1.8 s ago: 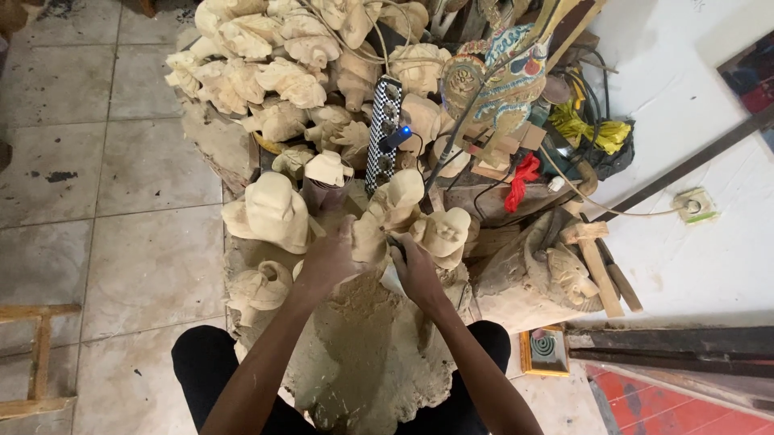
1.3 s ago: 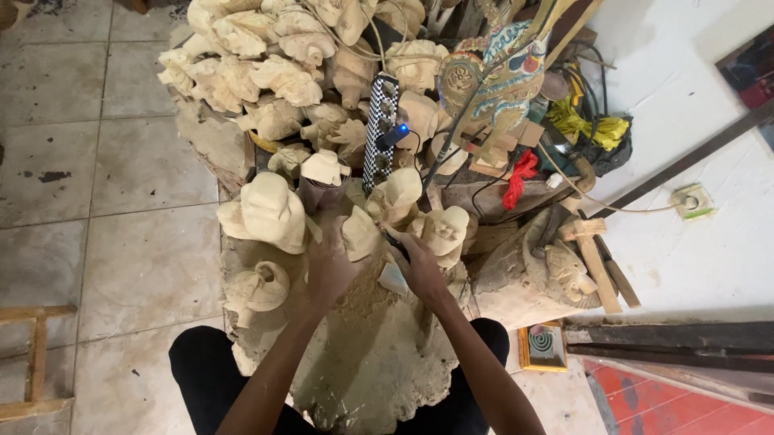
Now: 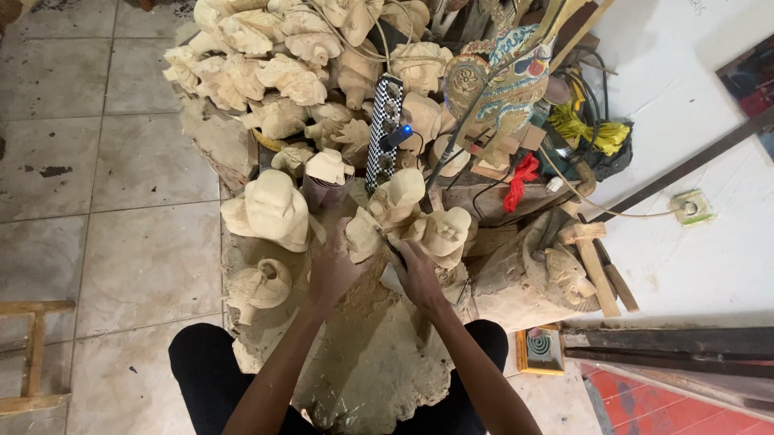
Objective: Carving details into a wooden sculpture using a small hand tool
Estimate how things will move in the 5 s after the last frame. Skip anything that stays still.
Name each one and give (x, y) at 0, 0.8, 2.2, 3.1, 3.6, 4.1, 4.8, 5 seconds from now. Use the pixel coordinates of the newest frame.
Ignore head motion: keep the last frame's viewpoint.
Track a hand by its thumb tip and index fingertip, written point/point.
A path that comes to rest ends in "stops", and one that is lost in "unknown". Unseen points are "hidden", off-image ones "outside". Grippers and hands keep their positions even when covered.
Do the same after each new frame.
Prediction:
small pale wooden carving: (362, 236) (353, 228) (352, 224) stops
black-handled carving knife: (393, 249) (392, 231) (386, 235) (388, 234) (385, 231) (384, 234) (396, 231) (396, 230)
left hand: (372, 259)/(350, 216) (367, 245)/(336, 210) stops
right hand: (391, 252)/(387, 242) (388, 237)/(388, 214) (383, 238)/(382, 221) (384, 239)/(383, 224) (383, 235)/(380, 219) (382, 238)/(379, 225) (384, 241)/(390, 225) (390, 237)/(392, 221)

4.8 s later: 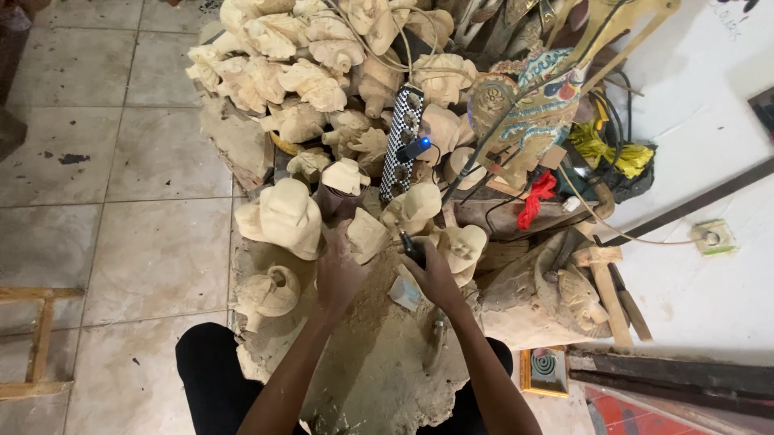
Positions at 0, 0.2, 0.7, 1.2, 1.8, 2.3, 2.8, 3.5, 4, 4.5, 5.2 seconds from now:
black-handled carving knife: (410, 248) (410, 247) (413, 248) (408, 243) (406, 249) (398, 249) (395, 251) (391, 254) (387, 259) (398, 247) (395, 247)
right hand: (397, 258)/(404, 241) (404, 255)/(407, 238) (416, 271)/(412, 235) (413, 272)/(415, 231) (402, 256)/(401, 239) (395, 263)/(395, 240) (396, 261)/(396, 238) (392, 266)/(390, 245) (390, 272)/(386, 253) (398, 258)/(397, 239) (395, 257)/(394, 240)

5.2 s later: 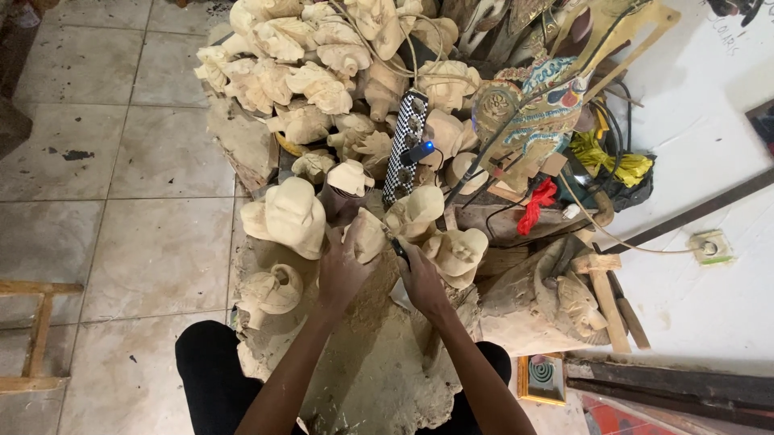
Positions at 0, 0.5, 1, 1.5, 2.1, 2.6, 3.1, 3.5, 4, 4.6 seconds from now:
black-handled carving knife: (398, 248) (396, 252) (390, 262) (401, 241) (389, 247) (383, 257) (387, 245) (384, 253) (386, 245) (383, 246)
right hand: (398, 258)/(397, 241) (393, 261)/(392, 248) (390, 271)/(388, 259) (398, 250)/(400, 237) (387, 259)/(389, 252) (384, 264)/(383, 255) (389, 253)/(387, 247) (385, 262)/(382, 247) (387, 254)/(385, 245) (384, 254)/(383, 245)

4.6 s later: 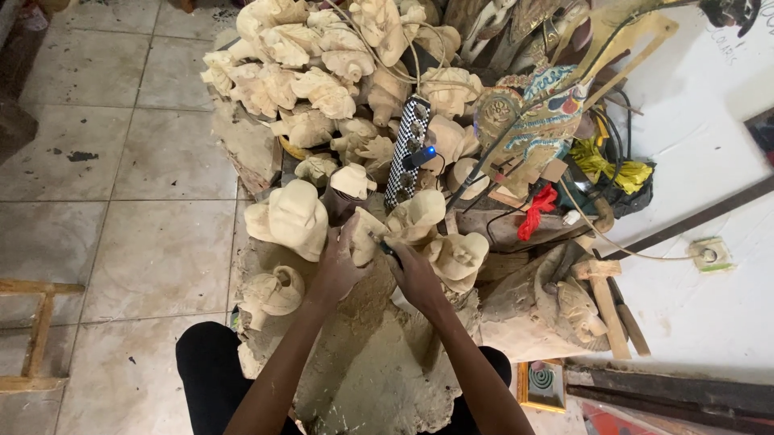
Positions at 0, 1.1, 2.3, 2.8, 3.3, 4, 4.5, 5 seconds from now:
right hand: (386, 256)/(385, 248) (384, 258)/(379, 247) (386, 255)/(383, 246) (385, 263)/(382, 255) (384, 262)/(379, 249) (386, 261)/(383, 250) (400, 249)/(396, 236) (395, 250)/(392, 239)

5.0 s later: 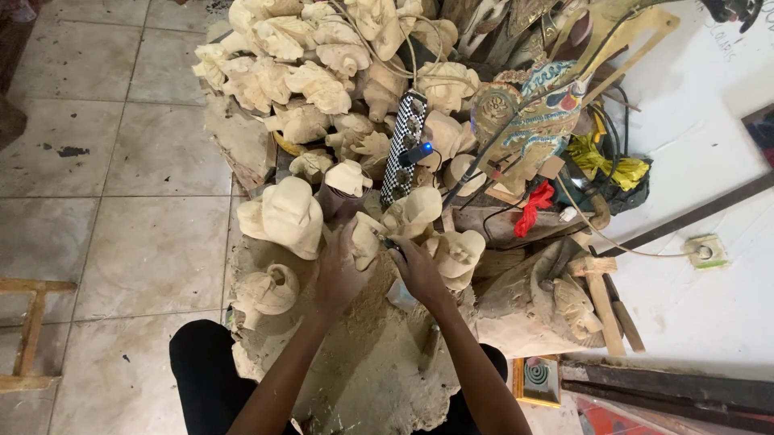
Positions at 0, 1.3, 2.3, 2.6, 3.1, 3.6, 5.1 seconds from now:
right hand: (391, 248)/(388, 237) (377, 248)/(383, 245) (377, 256)/(381, 256) (374, 253)/(380, 254) (382, 241)/(384, 235) (381, 232)/(381, 225) (383, 238)/(383, 235)

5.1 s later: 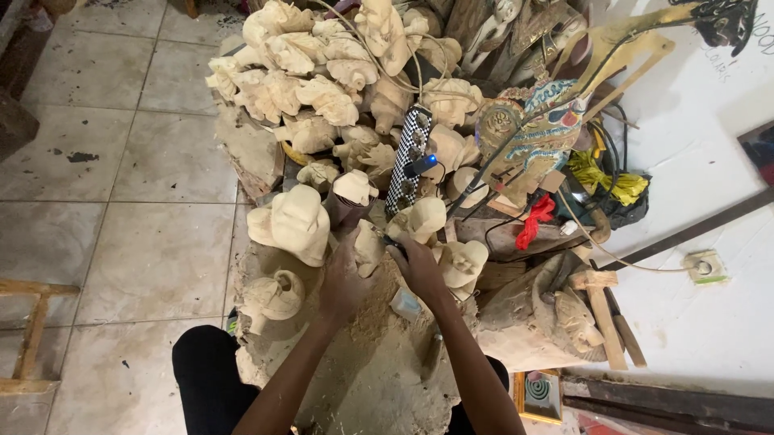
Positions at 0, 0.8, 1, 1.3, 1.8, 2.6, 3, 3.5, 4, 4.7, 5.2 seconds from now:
left hand: (384, 267)/(361, 224) (385, 264)/(360, 224) (386, 265)/(359, 223) (386, 266)/(360, 225) (383, 269)/(359, 227) (382, 266)/(357, 224) (381, 264)/(356, 223) (382, 265)/(358, 223) (381, 248)/(355, 216) (393, 255)/(372, 218) (394, 257)/(377, 218)

